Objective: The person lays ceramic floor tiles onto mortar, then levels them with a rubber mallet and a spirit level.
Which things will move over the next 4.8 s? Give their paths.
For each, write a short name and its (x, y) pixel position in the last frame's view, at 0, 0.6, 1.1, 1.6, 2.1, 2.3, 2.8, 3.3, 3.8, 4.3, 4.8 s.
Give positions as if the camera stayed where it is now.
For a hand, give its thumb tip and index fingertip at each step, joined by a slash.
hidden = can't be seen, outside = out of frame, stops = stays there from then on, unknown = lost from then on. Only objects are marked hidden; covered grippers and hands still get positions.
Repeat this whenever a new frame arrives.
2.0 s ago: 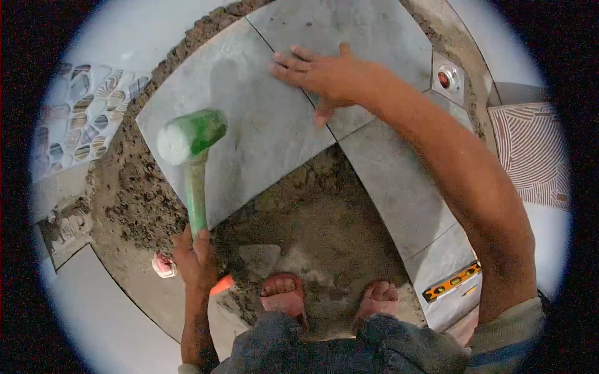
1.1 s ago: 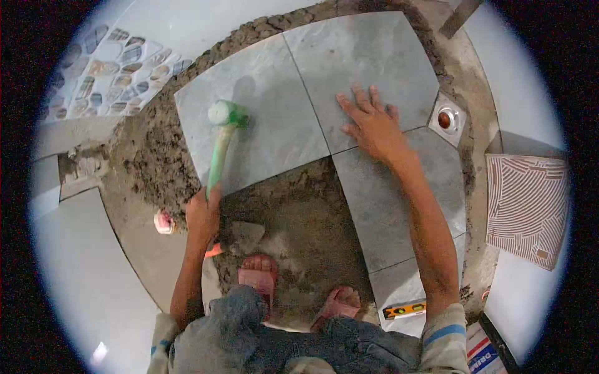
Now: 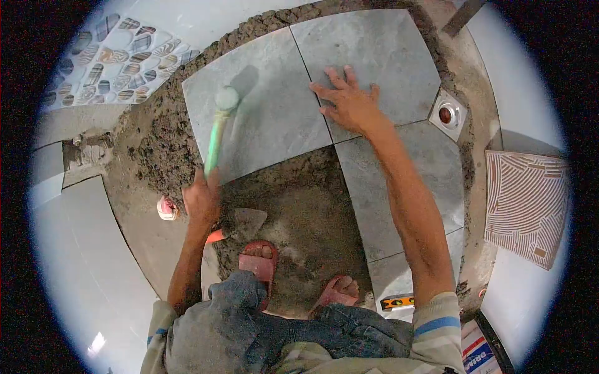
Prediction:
green rubber mallet: (217, 133) (215, 137) (213, 136) (198, 147) (200, 146) (204, 151) (206, 158) (203, 155) (225, 131) (265, 206) (380, 253)
long yellow spirit level: (431, 226) (431, 226) (431, 226) (431, 226) (431, 226) (431, 226) (431, 226) (431, 226) (431, 226) (431, 226) (492, 277)
left hand: (213, 172)/(206, 178) (218, 177)/(206, 173) (212, 175)/(206, 177) (202, 181)/(201, 192) (200, 179)/(199, 191) (207, 187)/(203, 196) (204, 192)/(199, 195) (200, 189)/(197, 197) (220, 167)/(216, 171) (254, 234)/(244, 227) (358, 256)/(362, 239)
right hand: (326, 110)/(315, 88) (380, 74)/(395, 56) (451, 151)/(457, 143) (328, 131)/(331, 97) (271, 118)/(286, 78) (274, 119)/(285, 79) (295, 49)/(290, 25) (300, 87)/(293, 54) (328, 126)/(300, 74) (400, 148)/(421, 110) (471, 264)/(486, 248)

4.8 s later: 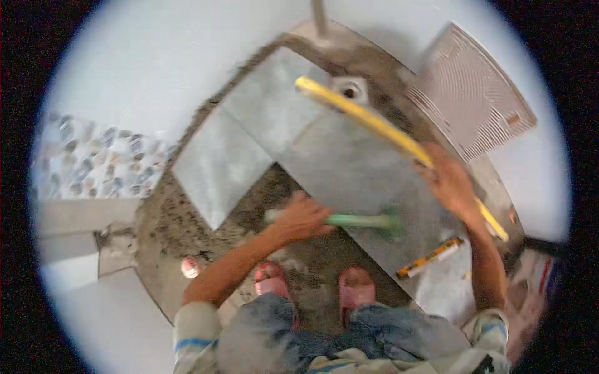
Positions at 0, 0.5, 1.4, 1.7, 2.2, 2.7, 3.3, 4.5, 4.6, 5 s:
green rubber mallet: (351, 221) (389, 206) stops
long yellow spirit level: (412, 148) (333, 110) (246, 140) (247, 142) (254, 147) (254, 147) (240, 144) (489, 242) (493, 250) (497, 237)
left hand: (330, 230)/(325, 214) (342, 201)/(335, 175) (231, 161)/(222, 159) (232, 168)/(224, 161) (254, 144)/(252, 121) (282, 135)/(286, 123) (230, 164)/(216, 141) (393, 209)/(407, 180) (378, 224)/(394, 194) (381, 216)/(389, 203)
right hand: (421, 170)/(423, 146) (350, 117)/(336, 90) (373, 306)/(373, 301) (352, 287)/(359, 287) (339, 309)/(355, 298) (332, 320)/(366, 307) (349, 301)/(375, 292) (489, 262)/(497, 251) (494, 270)/(500, 261) (497, 266)/(505, 253)

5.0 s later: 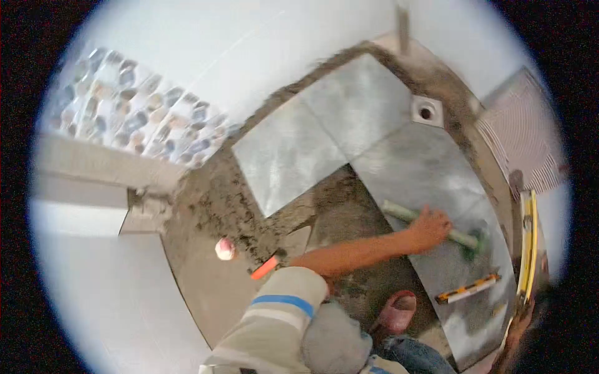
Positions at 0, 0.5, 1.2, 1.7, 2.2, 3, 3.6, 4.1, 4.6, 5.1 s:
green rubber mallet: (445, 231) (445, 231) (445, 231) (445, 231) (445, 231) (445, 231) (412, 240) (256, 206) (278, 180) (272, 161)
long yellow spirit level: (526, 280) (493, 216) (475, 208) stops
left hand: (436, 239)/(446, 228) (393, 261)/(407, 246) (280, 276)/(269, 260) (326, 188)/(324, 167) (318, 138)/(315, 119) (296, 265)/(291, 248) (375, 243)/(378, 228) (246, 231)/(236, 231) (258, 200)/(247, 204) (258, 183)/(249, 190)
right hand: (522, 308)/(531, 297) (501, 234)/(502, 233) (483, 228)/(489, 216) (420, 225)/(435, 201) (393, 277)/(392, 265) (335, 153)/(324, 133) (361, 159)/(345, 140) (345, 158)/(326, 138) (348, 157)/(327, 136) (335, 148)/(314, 118)

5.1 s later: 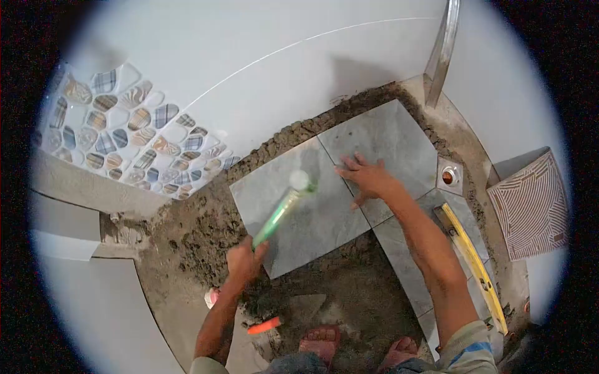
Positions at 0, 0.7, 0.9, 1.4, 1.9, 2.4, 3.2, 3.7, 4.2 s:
green rubber mallet: (281, 212) (292, 196) (295, 206) (307, 231) (509, 302) (460, 319) (449, 283) (451, 293) (451, 293)
left hand: (267, 243)/(253, 246) (277, 227)/(259, 228) (278, 236)/(262, 241) (301, 280)/(288, 271) (389, 352)/(402, 334) (366, 360)/(371, 340) (359, 320)/(352, 304) (345, 341)/(340, 328) (342, 338)/(339, 326)
right hand: (361, 210)/(339, 170) (358, 206)/(337, 168) (357, 206)/(336, 166) (342, 256)/(340, 227) (500, 335)/(509, 318) (463, 340)/(470, 328) (448, 306)/(455, 296) (464, 342)/(471, 327) outside

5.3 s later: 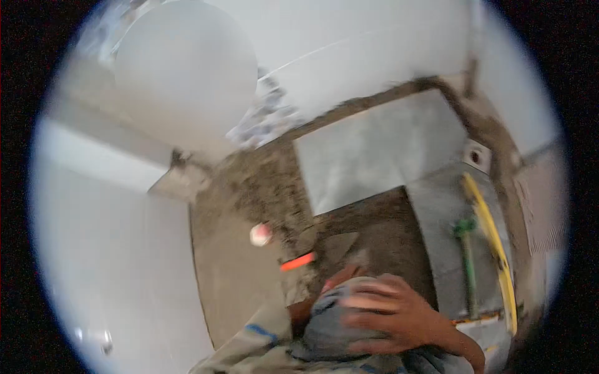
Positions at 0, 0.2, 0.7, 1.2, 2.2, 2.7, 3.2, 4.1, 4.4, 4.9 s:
left hand: (366, 291)/(362, 284) (355, 280)/(353, 273) (354, 283)/(352, 277) (350, 288)/(355, 277) (394, 292)/(412, 281) (380, 301)/(401, 285) (379, 301)/(394, 281) (377, 296)/(391, 283) (319, 266)/(316, 252) (312, 268)/(307, 257)
right hand: (356, 348)/(348, 322) (350, 349)/(337, 322) (348, 354)/(329, 326) (344, 346)/(327, 322) (367, 303)/(350, 293) (365, 302)/(356, 288) (363, 300)/(348, 288) (370, 302)/(359, 289) (365, 304)/(368, 283) (344, 355)/(317, 318)

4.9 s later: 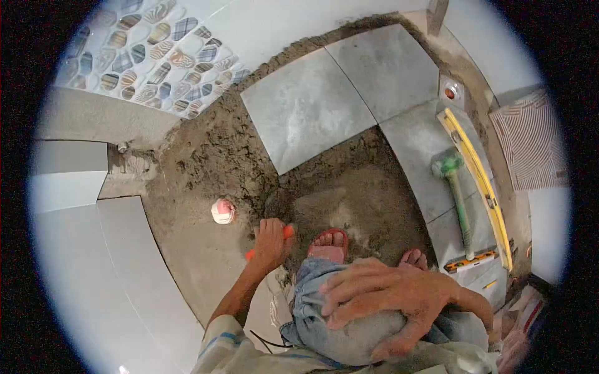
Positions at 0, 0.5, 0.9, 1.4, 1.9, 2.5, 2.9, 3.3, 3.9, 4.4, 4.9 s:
trowel with orange handle: (295, 227) (322, 233) (314, 246) (329, 224) (268, 264) (288, 254) (301, 246) (316, 237) hidden hidden hidden
left hand: (291, 237)/(282, 226) (318, 234)/(305, 227) (323, 243)/(311, 231) (321, 239)/(314, 231) (274, 270)/(263, 267) (382, 242)/(381, 229) (373, 257)/(375, 244) (321, 245)/(316, 230) (416, 309)/(423, 300) (455, 288)/(459, 278) (488, 266)/(492, 255)
right hand: (377, 353)/(333, 322) (381, 355)/(344, 329) (377, 356)/(337, 331) (373, 348)/(327, 321) (395, 328)/(350, 300) (375, 301)/(351, 273) (406, 289)/(367, 266) (402, 300)/(361, 295) (441, 281)/(423, 261) (514, 252)/(508, 228) (548, 243)/(546, 219)

